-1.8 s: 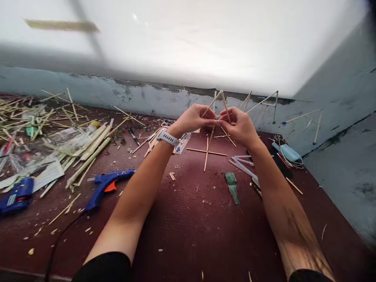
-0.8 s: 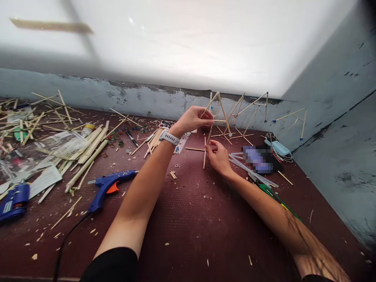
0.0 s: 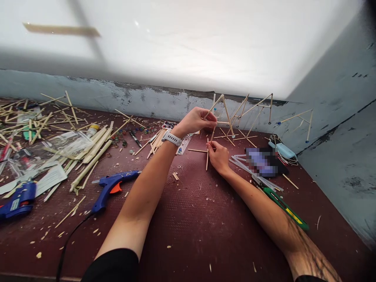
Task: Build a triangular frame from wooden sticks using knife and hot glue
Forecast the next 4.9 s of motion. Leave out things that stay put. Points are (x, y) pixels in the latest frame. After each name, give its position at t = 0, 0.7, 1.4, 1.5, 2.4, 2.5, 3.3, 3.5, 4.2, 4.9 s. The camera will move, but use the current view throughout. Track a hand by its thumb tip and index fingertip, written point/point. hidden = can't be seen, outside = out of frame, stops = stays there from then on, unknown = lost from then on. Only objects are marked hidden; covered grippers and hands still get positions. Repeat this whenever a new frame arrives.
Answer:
left hand: (219, 125)/(217, 124) (219, 126)/(217, 125) (218, 125)/(216, 119) (218, 125)/(216, 119) (212, 116)/(209, 116) stops

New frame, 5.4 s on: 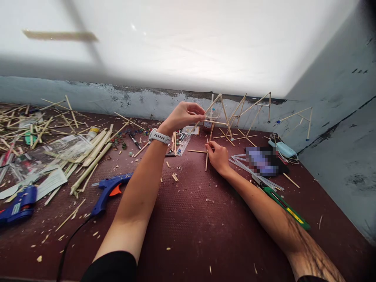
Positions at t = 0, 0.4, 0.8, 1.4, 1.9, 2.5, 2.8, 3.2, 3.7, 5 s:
left hand: (206, 118)/(205, 117) (206, 120)/(203, 118) (206, 120)/(204, 117) (206, 120)/(204, 117) (207, 120)/(204, 117) (207, 119)/(205, 116) (207, 119)/(205, 116) (207, 119)/(205, 114) (206, 121)/(205, 117) (234, 116)/(218, 121)
right hand: (207, 145)/(205, 145) (207, 145)/(205, 145) (207, 145)/(206, 145) (207, 146)/(205, 145) (207, 145)/(206, 145) (207, 146)/(206, 145) (207, 145)/(205, 145) (207, 145)/(205, 145) (205, 145)/(208, 144) (232, 140)/(231, 139)

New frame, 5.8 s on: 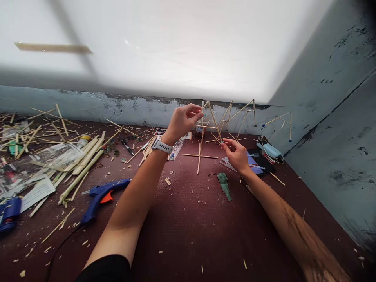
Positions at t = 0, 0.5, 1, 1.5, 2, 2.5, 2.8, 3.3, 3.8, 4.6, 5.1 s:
V-shaped stick frame with bead ends: (208, 103) (209, 104) (214, 104) (212, 102) (210, 103) (211, 103) (214, 97) (217, 105) (229, 99) (221, 101) (221, 100)
short wooden stick: (206, 127) (206, 126) (209, 127) (210, 123) (211, 126) (212, 126) (213, 121) (217, 122) (223, 125) (220, 127) (220, 127)
stick stand with cross base: (199, 155) (199, 155) (199, 155) (201, 154) (202, 155) (203, 155) (206, 152) (212, 152) (215, 156) (212, 159) (211, 158)
left hand: (204, 115)/(203, 111) (203, 117)/(202, 115) (206, 125)/(202, 125) (206, 123)/(202, 122) (207, 126)/(202, 125) (207, 126)/(203, 124) (207, 125)/(203, 118) (210, 124)/(208, 117) (210, 134)/(208, 130) (215, 130)/(210, 130) (217, 131)/(216, 132)
right hand: (221, 144)/(221, 141) (223, 142)/(223, 140) (208, 134)/(207, 134) (201, 142)/(203, 139) (202, 143)/(201, 145) (201, 143)/(200, 145) (205, 139)/(204, 139) (214, 140)/(212, 140) (215, 144)/(213, 143) (211, 147)/(209, 145) (211, 146)/(208, 145)

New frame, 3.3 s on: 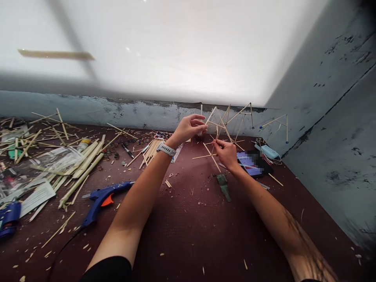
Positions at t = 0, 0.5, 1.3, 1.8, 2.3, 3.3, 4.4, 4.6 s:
V-shaped stick frame with bead ends: (216, 109) (227, 103) (220, 105) (219, 104) (216, 106) (217, 106) (234, 113) (219, 95)
short wooden stick: (216, 125) (221, 128) (219, 130) (218, 129) (218, 131) (217, 131) (223, 134) (219, 121)
stick stand with cross base: (211, 154) (215, 158) (212, 161) (211, 160) stops
left hand: (209, 127)/(207, 120) (209, 137)/(207, 133) (214, 133)/(209, 133) (216, 134)/(214, 134) (216, 135)/(215, 138) (215, 142)/(214, 139) (218, 133)/(217, 133) (213, 122)/(212, 124)
right hand: (213, 142)/(211, 142) (214, 146)/(212, 145) (211, 149)/(209, 148) (210, 149)/(207, 147) stops

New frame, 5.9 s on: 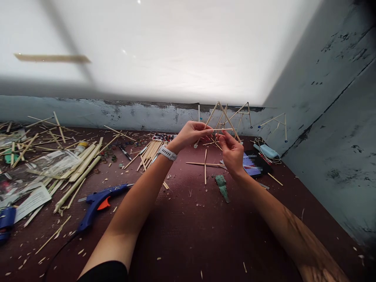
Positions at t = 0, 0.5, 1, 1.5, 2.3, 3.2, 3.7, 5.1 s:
V-shaped stick frame with bead ends: (219, 104) (203, 106) (206, 103) (205, 138) (195, 168) (197, 167) (198, 174) (206, 168)
short wooden stick: (222, 129) (221, 129) (226, 126) (241, 150) (230, 180) (230, 181) (235, 184) (220, 193)
left hand: (216, 131)/(214, 134) (218, 132)/(217, 135) (221, 131)/(220, 134) (241, 160)/(238, 158) (230, 189)/(229, 186) (232, 188)/(231, 188) (236, 191)/(235, 194) (220, 190)/(200, 201)
right hand: (219, 137)/(220, 129) (216, 139)/(213, 131) (218, 137)/(213, 136) (236, 166)/(228, 160) (227, 194)/(220, 193) (229, 200)/(221, 199) (233, 199)/(225, 202) (251, 182)/(247, 179)

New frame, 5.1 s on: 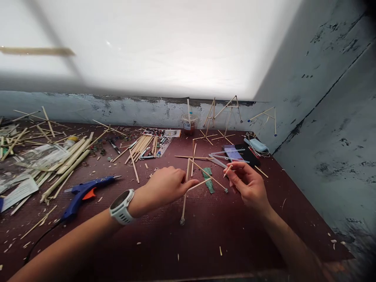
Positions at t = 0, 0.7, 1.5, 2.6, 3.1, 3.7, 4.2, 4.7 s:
V-shaped stick frame with bead ends: (190, 160) (184, 169) stops
short wooden stick: (201, 183) (207, 182) (207, 179) (207, 171) (204, 171) (203, 184) (209, 174) (203, 176)
green utility knife: (254, 197) (254, 197) hidden (254, 184) (225, 178) (222, 189) (221, 187) (225, 188)
left hand: (200, 181)/(181, 190) (204, 185)/(200, 190) (205, 183)/(207, 185) (211, 177)/(206, 185) (208, 176)/(206, 182) (210, 184)/(203, 194) (207, 179)/(203, 189) (204, 182)/(201, 189)
right hand: (228, 171)/(227, 169) (211, 188)/(213, 194) (222, 174)/(222, 177) (253, 186)/(250, 182) (218, 184)/(217, 173) (215, 192)/(212, 187) (214, 189)/(213, 182) (217, 189)/(218, 191)

